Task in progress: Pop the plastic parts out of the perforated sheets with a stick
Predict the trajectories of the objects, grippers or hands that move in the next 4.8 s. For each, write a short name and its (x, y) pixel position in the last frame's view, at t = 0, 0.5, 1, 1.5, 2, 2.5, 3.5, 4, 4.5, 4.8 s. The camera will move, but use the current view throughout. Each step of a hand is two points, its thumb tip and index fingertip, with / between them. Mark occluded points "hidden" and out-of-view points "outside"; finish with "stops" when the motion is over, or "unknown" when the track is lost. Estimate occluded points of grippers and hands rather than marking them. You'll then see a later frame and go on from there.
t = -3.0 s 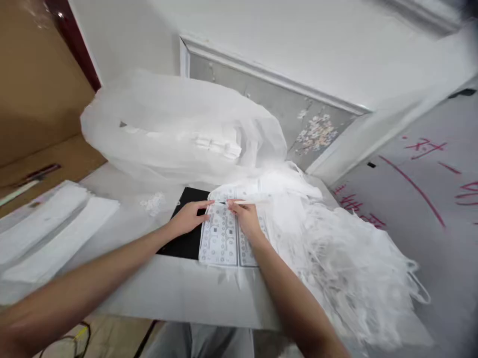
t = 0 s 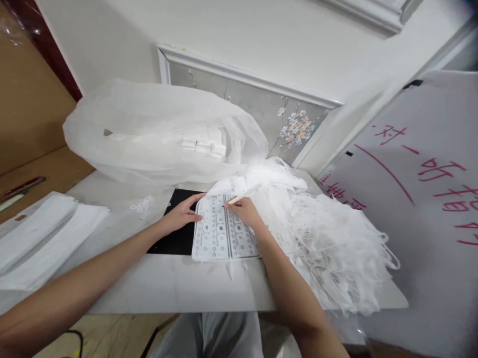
white stick with a dark tip: (239, 197) (244, 197) (242, 198) (242, 199) (243, 199) (235, 210) (252, 197) (241, 200) (238, 205) (239, 207)
left hand: (205, 217)/(208, 195) (219, 208)/(219, 195) (216, 207)/(217, 199) (217, 207)/(217, 197) (217, 208)/(218, 197) (218, 208)/(219, 196) (216, 209)/(219, 195) (212, 216)/(216, 206) stops
right hand: (227, 206)/(228, 209) (229, 201)/(228, 202) (227, 202)/(226, 202) (226, 204)/(224, 204) (226, 203)/(224, 204) (222, 206)/(220, 207) (238, 193)/(236, 196) (227, 204)/(226, 204) (225, 207)/(223, 208) (225, 207)/(224, 208)

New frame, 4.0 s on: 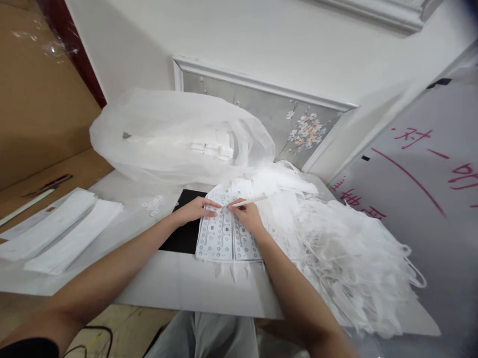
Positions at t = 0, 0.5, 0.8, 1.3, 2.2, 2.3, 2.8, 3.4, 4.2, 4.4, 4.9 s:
white stick with a dark tip: (247, 202) (244, 208) (245, 209) (243, 211) (245, 215) (245, 216) (244, 219) (242, 217) (251, 206) (262, 200) (247, 210)
right hand: (233, 206)/(232, 206) (231, 209)/(229, 209) (231, 209)/(229, 210) (230, 210)/(229, 211) (230, 210)/(227, 211) (230, 210)/(227, 211) (229, 210)/(225, 211) (229, 209)/(223, 209) (236, 202)/(234, 203) (242, 197)/(242, 199) (231, 205)/(230, 203)

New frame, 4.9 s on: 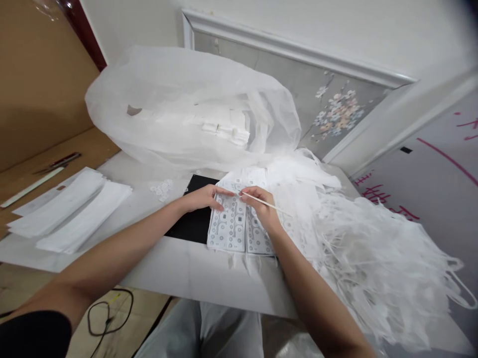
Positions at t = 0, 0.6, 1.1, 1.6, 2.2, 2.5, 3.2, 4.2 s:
white stick with a dark tip: (262, 202) (247, 206) (248, 207) (244, 211) (243, 224) (245, 223) (279, 197) (255, 206)
left hand: (225, 211)/(236, 195) (220, 212)/(236, 190) (220, 211)/(236, 190) (221, 210)/(236, 189) (222, 210)/(234, 187) stops
right hand: (244, 195)/(243, 193) (230, 210)/(233, 211) (229, 210)/(231, 213) (226, 212)/(226, 212) (225, 214)/(223, 214) (229, 210)/(224, 211) (259, 186)/(259, 191) (237, 209)/(238, 208)

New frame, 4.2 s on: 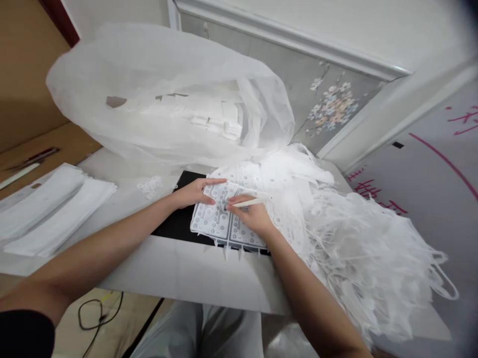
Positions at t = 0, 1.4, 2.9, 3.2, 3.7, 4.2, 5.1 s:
white stick with a dark tip: (247, 203) (257, 196) (254, 203) (251, 202) (250, 203) (248, 203) (241, 218)
white perforated plastic sheet: (232, 213) (229, 210) (238, 200) stops
right hand: (229, 206)/(230, 205) (241, 192)/(239, 195) (231, 197)/(228, 197) (228, 198)/(225, 203) (227, 199)/(223, 202) (226, 200)/(223, 202) (223, 206)/(218, 204)

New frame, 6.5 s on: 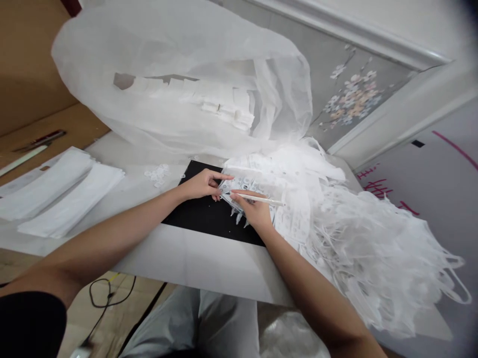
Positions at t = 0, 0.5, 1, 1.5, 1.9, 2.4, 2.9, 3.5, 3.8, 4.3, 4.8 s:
white stick with a dark tip: (257, 199) (255, 200) (248, 213) (247, 219) (249, 221) (269, 200) (262, 191) (259, 195) (264, 192) stops
left hand: (224, 194)/(234, 177) (223, 195)/(233, 176) (225, 195)/(235, 174) (231, 188)/(235, 173) (231, 187)/(234, 174) (229, 193)/(238, 177) (233, 196)/(239, 191) (232, 200)/(227, 188) stops
right hand: (233, 195)/(231, 192) (232, 196)/(230, 194) (229, 198)/(226, 196) (231, 197)/(227, 194) (233, 198)/(225, 195) (253, 184)/(249, 182) (243, 195)/(246, 201) (239, 197)/(244, 204) stops

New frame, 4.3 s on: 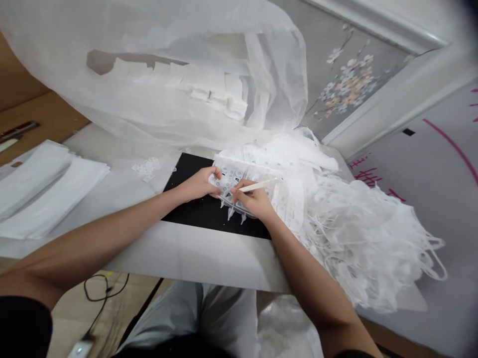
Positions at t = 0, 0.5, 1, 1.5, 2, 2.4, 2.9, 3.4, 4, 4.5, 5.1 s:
white stick with a dark tip: (256, 186) (257, 186) (248, 195) (247, 207) (248, 210) (246, 207) (239, 211) (247, 195) (236, 209) (234, 207) (291, 186)
left hand: (223, 193)/(220, 180) (223, 192)/(219, 179) (222, 193)/(219, 178) (221, 189)/(217, 173) (225, 188)/(221, 172) (223, 191)/(225, 175) (222, 192)/(225, 177) (227, 189)/(222, 170) (223, 191)/(226, 173) (221, 193)/(228, 175) (218, 193)/(225, 170)
right hand: (231, 188)/(235, 197) (231, 189)/(235, 197) (227, 196)/(228, 198) (227, 194)/(227, 194) (230, 191)/(230, 194) (230, 190)/(227, 192) (231, 191)/(225, 192) (229, 188)/(227, 192) (227, 192)/(224, 194) (228, 190)/(225, 190) (264, 177)/(260, 176)

